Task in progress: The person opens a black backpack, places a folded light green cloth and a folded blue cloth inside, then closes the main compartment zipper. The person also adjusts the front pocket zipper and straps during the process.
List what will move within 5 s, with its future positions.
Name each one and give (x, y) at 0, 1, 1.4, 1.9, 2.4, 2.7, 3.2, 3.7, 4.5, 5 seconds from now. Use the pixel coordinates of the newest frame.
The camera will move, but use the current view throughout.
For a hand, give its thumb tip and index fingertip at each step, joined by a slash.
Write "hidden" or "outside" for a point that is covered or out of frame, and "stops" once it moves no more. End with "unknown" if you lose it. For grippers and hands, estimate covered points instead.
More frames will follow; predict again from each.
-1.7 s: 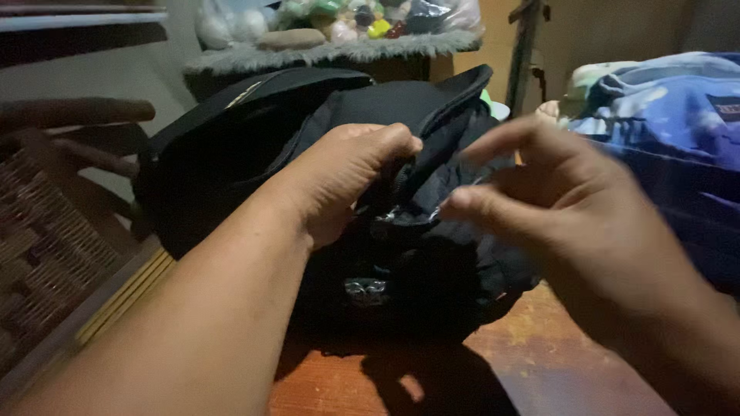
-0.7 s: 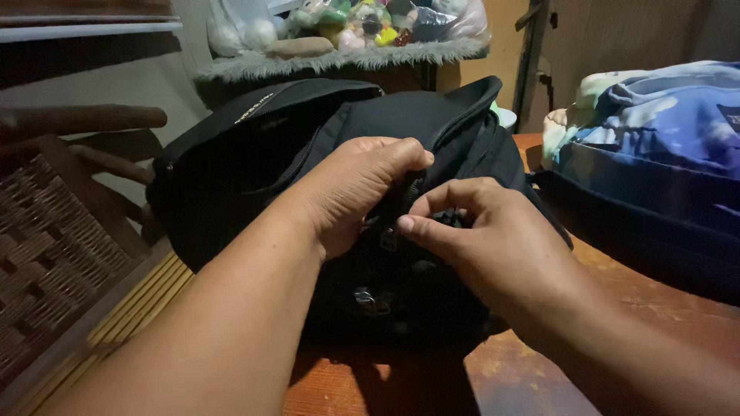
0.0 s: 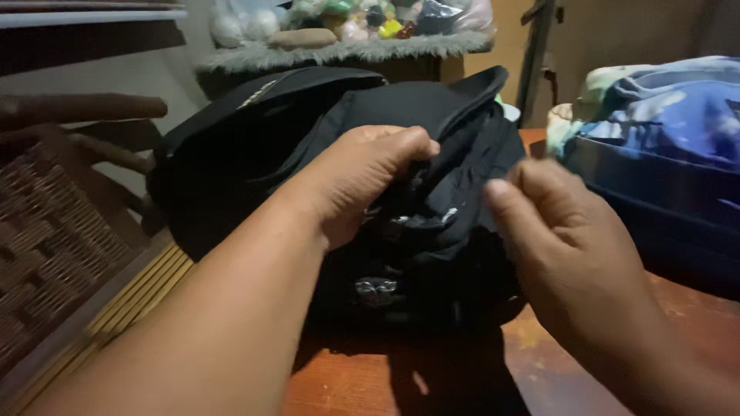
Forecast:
left hand: (430, 147)/(430, 165) (442, 164)/(428, 179) (396, 207)/(400, 198) (383, 232)/(375, 220) (392, 231)/(382, 215) (443, 195)/(401, 205) (411, 189)/(382, 195) (356, 123)/(341, 147) (362, 136)/(354, 151) (338, 160)/(353, 174)
right hand: (495, 201)/(495, 210) (395, 250)/(421, 222) (403, 239)/(431, 239) (407, 227)/(421, 243) (427, 228)/(455, 262) (433, 251)/(451, 227) (421, 225)/(424, 198) (419, 227)/(427, 218) (370, 228)/(388, 213) (378, 228)/(391, 216)

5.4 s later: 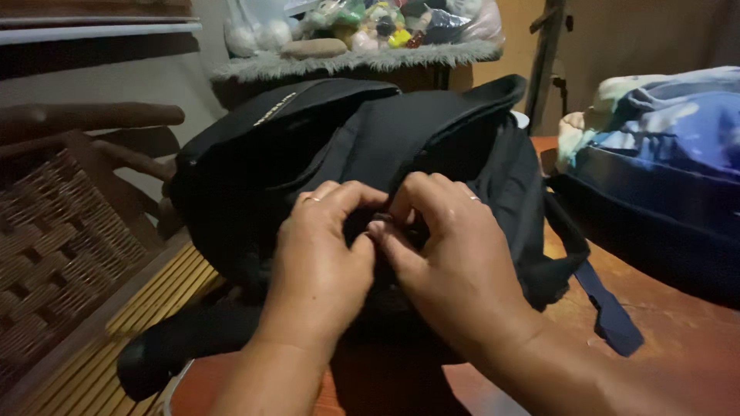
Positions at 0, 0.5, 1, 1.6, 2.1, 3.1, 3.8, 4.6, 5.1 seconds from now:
black backpack: (364, 210) (361, 217) (362, 214) (375, 191) (377, 203) (345, 207) (349, 208) (340, 211) (354, 212)
left hand: (370, 234)/(379, 204) (374, 237)/(381, 216) (412, 231)/(383, 267) (394, 233)/(375, 251) (356, 213)/(351, 235) (356, 205)/(363, 225) (356, 200)/(368, 217) (362, 207)/(358, 216) (359, 229)/(352, 191)
right hand: (376, 231)/(405, 224) (407, 231)/(429, 232) (420, 275)/(422, 247) (419, 265)/(421, 235) (405, 167)/(419, 208) (383, 214)/(416, 220) (436, 181)/(424, 182) (373, 224)/(388, 218) (364, 212)/(389, 191)

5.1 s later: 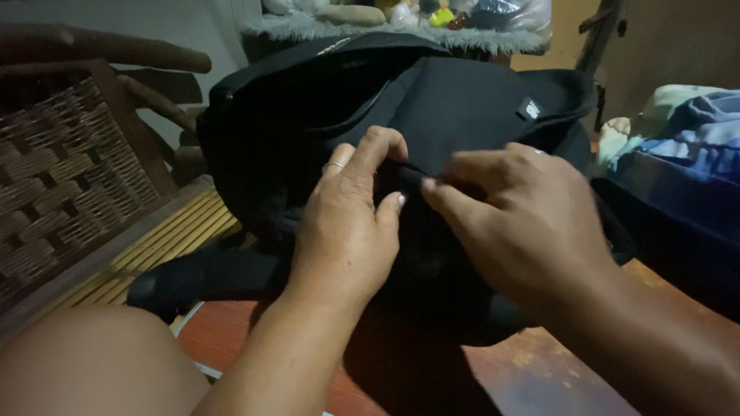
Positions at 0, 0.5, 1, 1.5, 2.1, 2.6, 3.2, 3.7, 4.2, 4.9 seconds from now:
black backpack: (399, 179) (396, 178) (396, 175) (395, 171) (397, 177) (391, 180) (394, 186) (389, 192) (425, 194) (396, 184)
left hand: (399, 199)/(400, 155) (394, 207)/(385, 164) (440, 193)/(420, 188) (422, 167)/(414, 183) (480, 220)/(482, 173) (476, 209)/(480, 210) (472, 207)/(482, 211) (549, 205)/(498, 137) (416, 212)/(401, 110) (460, 157)/(471, 151)
right hand: (414, 178)/(440, 162) (509, 218)/(521, 249) (525, 209)/(536, 245) (516, 223)/(521, 256) (522, 209)/(526, 246) (590, 181)/(593, 220) (605, 123)/(592, 129) (566, 134)/(556, 138) (600, 145)/(586, 162) (522, 156)/(525, 171)

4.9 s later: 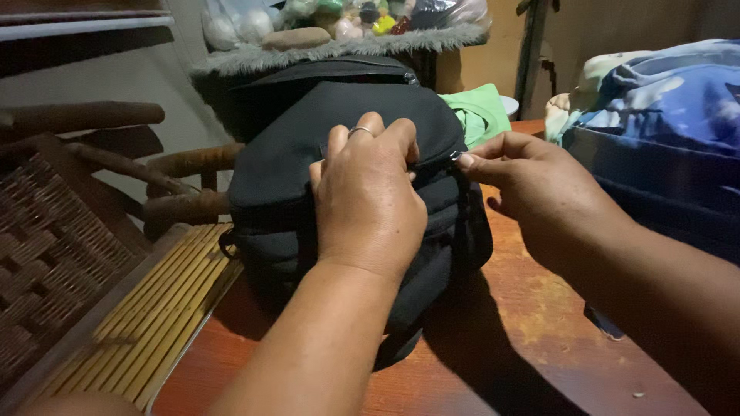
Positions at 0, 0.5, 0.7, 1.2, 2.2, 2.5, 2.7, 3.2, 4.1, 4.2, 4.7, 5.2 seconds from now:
black backpack: (356, 202) (371, 198) (365, 202) (358, 187) (379, 132) stops
light green cloth: (476, 114) (476, 114) (476, 114) (476, 114) (468, 121) (471, 117) (474, 116) (499, 138) (633, 204) (628, 164) (426, 125) (421, 112)
left hand: (402, 173)/(411, 166) (405, 183)/(407, 179) (407, 196)/(409, 190) (470, 199)/(472, 156) (502, 163)/(496, 154) (520, 169)/(488, 140) (521, 166)/(489, 137) (491, 143)/(482, 115) (550, 147)/(492, 189) (564, 71)/(589, 110) (389, 86)/(360, 97) (318, 75)/(362, 77)
right hand: (464, 159)/(471, 173) (465, 143)/(470, 148) (471, 158)/(461, 165) (478, 154)/(446, 162) (480, 146)/(499, 148) (487, 143)/(503, 154) (489, 147)/(501, 156) (507, 171)/(511, 179) (571, 179)/(568, 180) (564, 151)/(554, 159) (519, 101)/(504, 113) (430, 116)/(423, 71)

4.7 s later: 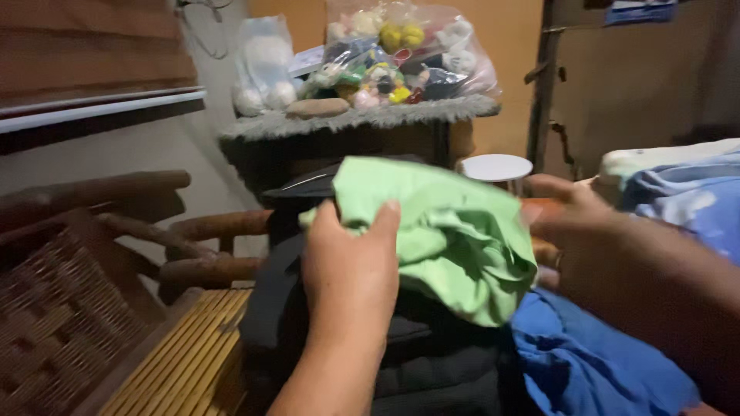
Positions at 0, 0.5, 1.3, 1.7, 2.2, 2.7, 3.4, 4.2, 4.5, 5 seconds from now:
black backpack: (376, 306) (376, 306) (376, 306) (376, 306) (376, 306) (376, 306) (376, 306) (408, 307) (402, 296) (398, 297)
light green cloth: (434, 237) (428, 227) (437, 269) (418, 271) (423, 262) (477, 267) (441, 273) (371, 227) (381, 197) (382, 199)
left hand: (395, 199)/(365, 201) (321, 196)/(366, 190) (340, 251)/(317, 218) (338, 254)/(322, 212) (332, 230)/(320, 194) (467, 166)/(444, 107) (347, 202)/(315, 171) (363, 128)/(370, 117) (370, 146)/(378, 123) (399, 212)/(366, 177)
right hand: (531, 211)/(516, 210) (437, 231)/(429, 172) (515, 190)/(510, 215) (456, 231)/(443, 198) (512, 233)/(489, 266) (486, 169)/(438, 216) (451, 245)/(469, 201) (386, 191)/(370, 180) (401, 185)/(405, 188) (405, 194)/(410, 194)

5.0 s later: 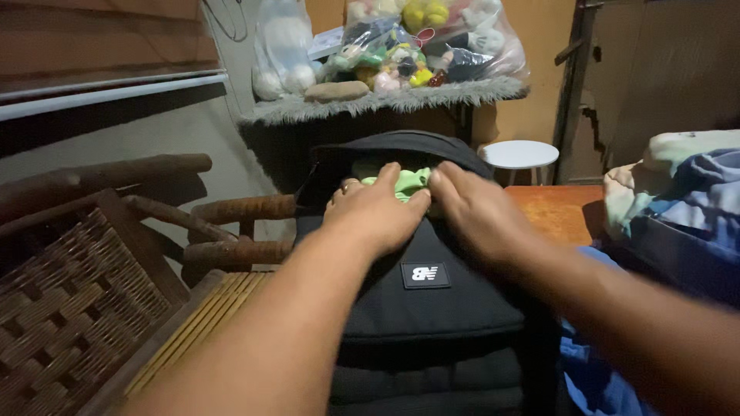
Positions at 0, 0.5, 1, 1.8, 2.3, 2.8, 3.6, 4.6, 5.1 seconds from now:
blue cloth: (601, 347) (601, 347) (601, 347) (604, 326) (606, 352) (648, 302) (494, 205) (376, 204) (350, 186)
left hand: (426, 197)/(391, 161) (423, 200)/(408, 195) (432, 205)/(420, 208) (480, 231)/(455, 196) (479, 234)/(457, 196) (505, 259)/(490, 219) (405, 147)/(405, 148) (309, 189)/(309, 190) (356, 182)/(320, 157)
right hand: (432, 179)/(436, 180) (433, 220)/(455, 208) (433, 231)/(452, 224) (591, 287)/(616, 262) (573, 314)/(600, 281) (644, 259)/(685, 248) (511, 138)/(515, 131) (381, 216)/(349, 187) (364, 186)/(364, 181)

